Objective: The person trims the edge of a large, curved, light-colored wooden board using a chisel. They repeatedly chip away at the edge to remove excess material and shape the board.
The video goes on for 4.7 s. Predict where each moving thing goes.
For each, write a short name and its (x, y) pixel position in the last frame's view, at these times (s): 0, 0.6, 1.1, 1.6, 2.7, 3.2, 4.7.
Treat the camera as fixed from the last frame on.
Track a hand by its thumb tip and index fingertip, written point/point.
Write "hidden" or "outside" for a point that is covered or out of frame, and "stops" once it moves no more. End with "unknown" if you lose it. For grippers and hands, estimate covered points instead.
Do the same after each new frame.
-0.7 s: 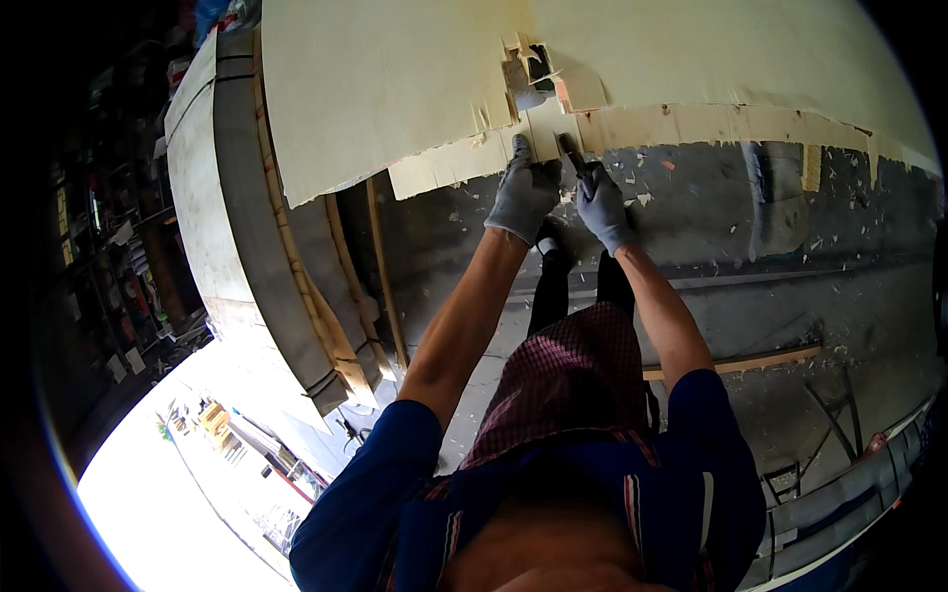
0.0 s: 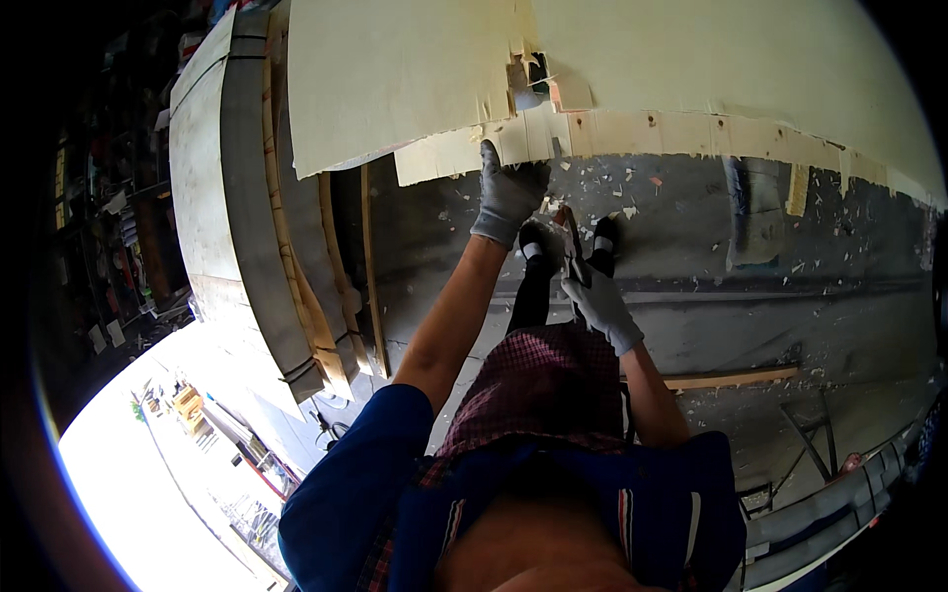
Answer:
metal pliers with dark handles: (573, 246) (566, 173) (564, 156) (565, 157) (563, 167) (588, 267) (583, 194)
left hand: (485, 145)/(521, 138) (504, 148)/(526, 145) (526, 151)/(533, 149) (503, 149)/(528, 141) (497, 150)/(511, 141) (495, 134)/(510, 126) (504, 146)/(512, 138)
right hand: (566, 284)/(569, 288) (560, 206)/(568, 198) (554, 181)/(565, 181) (553, 185)/(562, 186) (544, 204)/(543, 204) (581, 288)/(586, 279) (570, 219)/(565, 228)

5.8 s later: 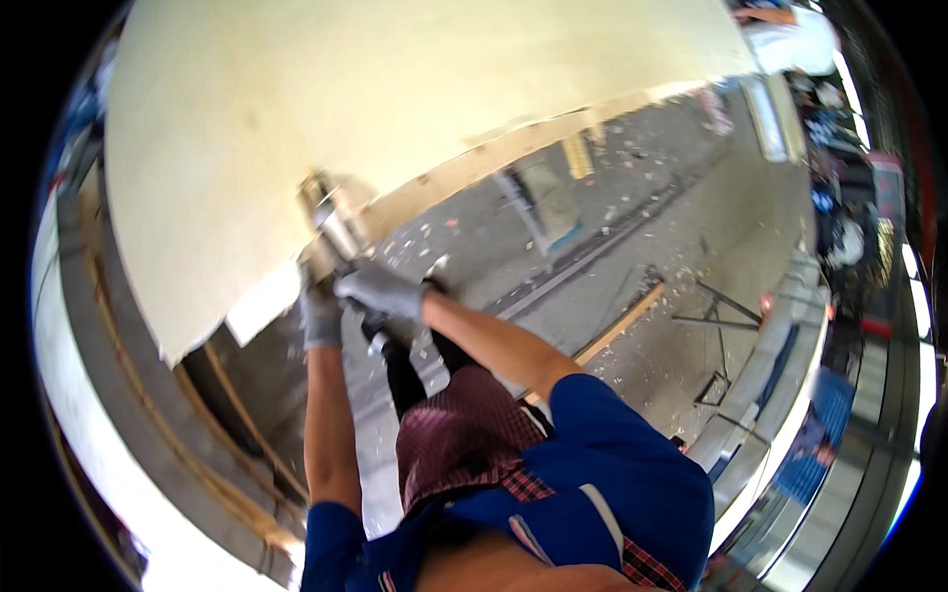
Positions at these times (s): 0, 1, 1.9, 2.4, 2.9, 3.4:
metal pliers with dark handles: (339, 263) (365, 256) (359, 239) (416, 277) (395, 258) (368, 269)
right hand: (343, 291)/(346, 296) (367, 260)/(361, 270) (362, 219)/(351, 231) (422, 305)/(417, 299) (396, 281)/(399, 270) (382, 279)/(370, 286)

